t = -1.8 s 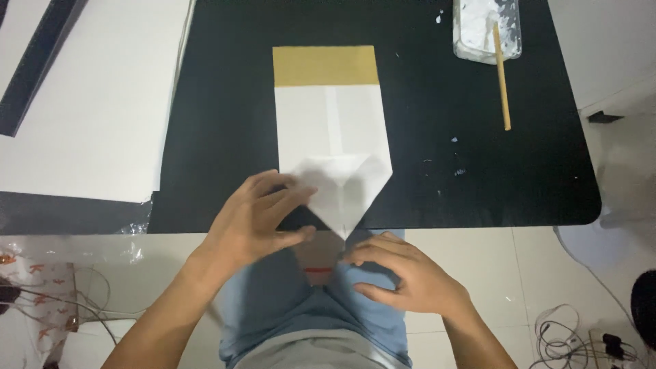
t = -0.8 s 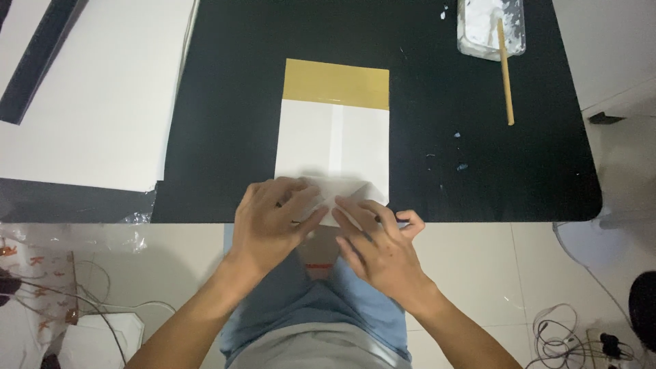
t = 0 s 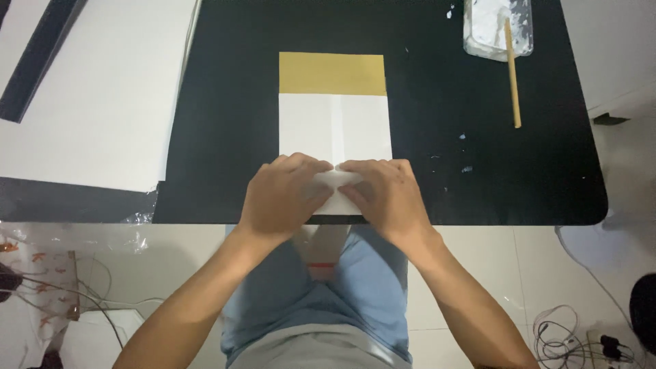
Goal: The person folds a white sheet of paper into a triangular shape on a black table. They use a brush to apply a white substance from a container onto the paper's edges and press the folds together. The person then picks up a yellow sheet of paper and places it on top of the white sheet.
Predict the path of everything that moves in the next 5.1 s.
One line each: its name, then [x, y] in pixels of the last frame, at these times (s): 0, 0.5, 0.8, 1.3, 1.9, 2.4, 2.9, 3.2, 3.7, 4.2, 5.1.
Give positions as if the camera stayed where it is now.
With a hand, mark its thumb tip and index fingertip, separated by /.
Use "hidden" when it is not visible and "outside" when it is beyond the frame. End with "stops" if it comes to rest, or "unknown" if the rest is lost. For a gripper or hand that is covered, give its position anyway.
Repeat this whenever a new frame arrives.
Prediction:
folded white paper bag: [335, 152] [339, 135] [340, 135] [347, 168] [354, 150] [352, 131] [345, 135] [342, 141] [341, 140] [325, 122] [530, 85]
yellow cardboard template: [332, 74] [336, 61] [335, 62] [326, 91] [321, 86] [320, 64] [315, 66] [303, 72] [280, 42] [261, 26] [308, 92]
left hand: [328, 190]/[327, 170] [336, 176]/[336, 169] [338, 231]/[332, 189] [332, 225]/[345, 223] [343, 192]/[357, 189] [356, 189]/[360, 171] [350, 198]/[364, 190] [365, 228]/[376, 204] [280, 24]/[256, 16] outside [235, 50]/[243, 33]
right hand: [342, 188]/[345, 169] [347, 176]/[343, 166] [342, 230]/[349, 188] [385, 232]/[380, 216] [386, 180]/[485, 119] [378, 198]/[442, 140] [375, 198]/[437, 141] [372, 190]/[363, 174] [398, 199]/[395, 166] [370, 198]/[369, 188] [539, 165]/[532, 152]

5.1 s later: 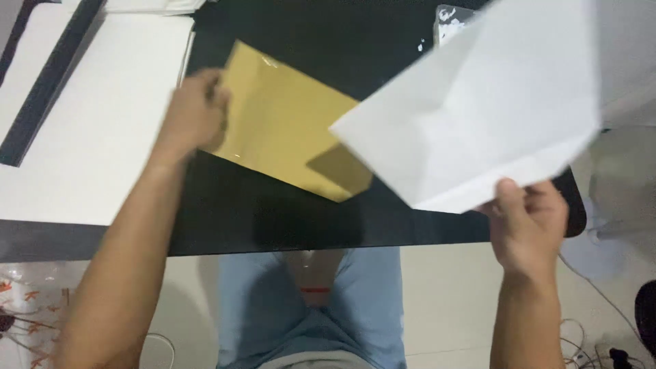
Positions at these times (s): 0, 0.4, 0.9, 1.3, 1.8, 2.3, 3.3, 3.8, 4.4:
folded white paper bag: [487, 113] [329, 104] outside outside outside outside outside stops
yellow cardboard template: [292, 125] [286, 139] stops
long black ruler: [55, 67] [55, 67] [21, 25] outside outside outside outside outside [88, 17]
flat white paper sheet: [97, 118] [97, 118] [97, 118] [97, 118] [97, 118] [97, 118] [115, 121] [104, 103] [284, 92]
left hand: [223, 91]/[230, 76] [261, 95]/[266, 67] [81, 38]/outside outside outside outside outside outside [108, 30]/outside
right hand: [506, 183]/[500, 171] [407, 128]/[401, 132] outside outside outside outside [178, 106]/[151, 114] [159, 78]/[138, 76] [342, 106]/[329, 101]

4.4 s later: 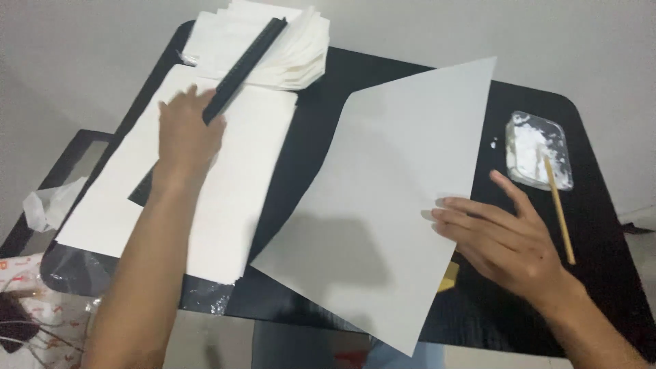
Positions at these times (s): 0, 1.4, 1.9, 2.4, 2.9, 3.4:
yellow cardboard template: [449, 277] hidden hidden hidden [410, 224] [388, 247]
flat white paper sheet: [381, 200] [378, 233] [402, 300] [397, 279] [393, 261] [388, 256]
left hand: [222, 117]/[213, 90] [391, 230]/[404, 221] [420, 321]/[420, 300] [382, 255]/[384, 237] [353, 210]/[353, 198] [355, 202]/[354, 193]

